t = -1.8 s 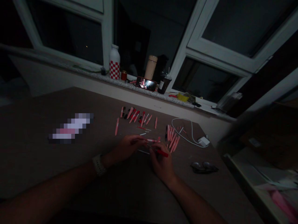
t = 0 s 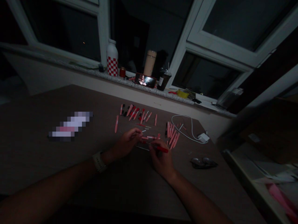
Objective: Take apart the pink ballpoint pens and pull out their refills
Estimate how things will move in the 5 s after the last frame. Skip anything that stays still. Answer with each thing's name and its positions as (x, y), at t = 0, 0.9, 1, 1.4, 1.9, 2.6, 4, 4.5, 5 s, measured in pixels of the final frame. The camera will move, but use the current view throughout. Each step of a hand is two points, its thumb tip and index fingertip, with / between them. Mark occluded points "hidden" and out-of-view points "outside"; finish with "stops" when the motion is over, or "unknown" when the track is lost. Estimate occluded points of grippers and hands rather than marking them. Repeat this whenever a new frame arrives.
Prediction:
red pen with clear middle: (154, 145) (153, 146) (153, 146) (153, 146) (155, 144) (156, 145) (149, 147) stops
right hand: (151, 147)/(150, 146) (151, 148)/(150, 147) (151, 148)/(149, 147) (151, 148)/(149, 146) (152, 147)/(150, 142) (151, 149)/(149, 141) (141, 170)/(143, 146) (141, 170)/(143, 153) (138, 171)/(143, 152)

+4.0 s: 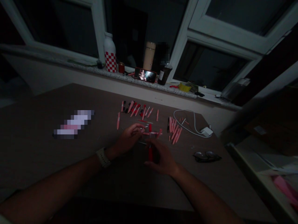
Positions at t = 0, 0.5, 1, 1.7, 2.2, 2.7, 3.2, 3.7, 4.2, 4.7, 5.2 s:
red pen with clear middle: (150, 142) (150, 144) (150, 144) (150, 143) (157, 145) (160, 144) (158, 146) (159, 148) (155, 148) (153, 148) (152, 148)
left hand: (145, 131)/(145, 129) (145, 131)/(146, 130) (145, 132)/(146, 131) (146, 133)/(146, 132) (146, 133)/(147, 131) (146, 132)/(146, 130) (145, 131)/(144, 131) (140, 128)/(138, 125) (134, 128)/(133, 126) stops
right hand: (144, 164)/(145, 141) (143, 165)/(145, 148) (141, 166)/(145, 148) (140, 169)/(145, 149) (141, 162)/(145, 153) (146, 151)/(145, 147) (143, 154)/(143, 149) (144, 156)/(153, 155) (150, 150)/(147, 141) (148, 150)/(144, 142) (147, 150)/(146, 143)

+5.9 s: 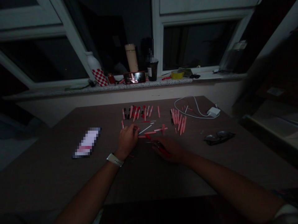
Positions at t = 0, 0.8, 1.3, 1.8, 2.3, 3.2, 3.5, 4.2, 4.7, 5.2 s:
red pen with clear middle: (158, 145) (152, 145) (135, 124) (137, 126) (138, 127) (136, 125) stops
left hand: (138, 129)/(137, 129) (147, 137)/(152, 135) (136, 128)/(136, 123) (132, 131)/(132, 130) (134, 131)/(132, 132) (139, 131)/(138, 130) (143, 134)/(143, 132) (146, 135)/(145, 134) (148, 138)/(146, 136) (147, 135)/(144, 134)
right hand: (155, 150)/(150, 143) (154, 150)/(147, 143) (157, 143)/(154, 132) (160, 138)/(158, 134) (181, 122)/(182, 122) (170, 127)/(170, 126) (167, 129)/(167, 126) (167, 127)/(167, 127) (167, 125)/(164, 127) (169, 123)/(165, 125)

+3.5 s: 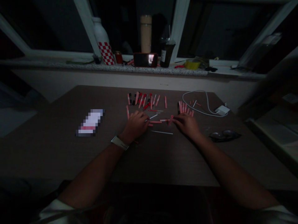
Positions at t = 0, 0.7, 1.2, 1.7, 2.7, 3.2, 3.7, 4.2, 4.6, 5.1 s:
pink pen barrel: (170, 120) (171, 120) (173, 120) (175, 119) (166, 128) (167, 125) (166, 122) (166, 122) (165, 121) (170, 120)
left hand: (149, 121)/(149, 120) (151, 123)/(150, 122) (153, 126)/(151, 124) (153, 123)/(150, 122) (154, 122)/(154, 120) (154, 120)/(156, 117) (155, 122)/(159, 118) (155, 122)/(158, 119) (154, 122)/(158, 119) (157, 126)/(161, 122)
right hand: (174, 120)/(173, 118) (174, 118)/(173, 118) (175, 116)/(171, 118) (178, 114)/(172, 116) (164, 130)/(169, 129) (168, 128)/(170, 129) (167, 126)/(164, 123) (168, 124)/(164, 122) (168, 122)/(165, 122) (166, 122)/(168, 121)

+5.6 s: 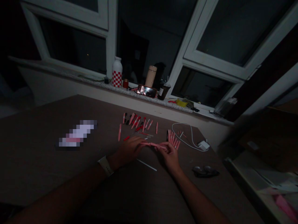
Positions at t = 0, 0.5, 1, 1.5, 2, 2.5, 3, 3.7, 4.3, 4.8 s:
pink pen barrel: (160, 146) (159, 148) (155, 148) (151, 148) (161, 139) (163, 141) (155, 147) (155, 147) (152, 149) (152, 150)
right hand: (158, 147)/(160, 146) (156, 149)/(158, 148) (155, 150)/(155, 149) (154, 152)/(151, 148) (161, 146)/(159, 141) (163, 144)/(160, 140) (156, 150)/(152, 145) (157, 150)/(153, 145) (156, 153)/(151, 147) (155, 153)/(151, 151)

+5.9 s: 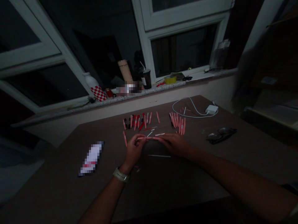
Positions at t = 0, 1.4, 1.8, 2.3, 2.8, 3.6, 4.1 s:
pink pen cap with white label: (160, 134) (150, 139) (147, 140) (143, 138) hidden hidden hidden
left hand: (147, 138)/(146, 138) (151, 143)/(149, 139) (151, 141)/(150, 140) (146, 138)/(145, 137) (144, 138)/(145, 136) (151, 144)/(154, 139) (152, 145)/(155, 141)
right hand: (160, 142)/(154, 138) (162, 139)/(159, 138) (159, 141)/(155, 138) (160, 139)/(155, 136) (160, 140)/(155, 138) (160, 144)/(156, 142) (160, 145)/(156, 144)

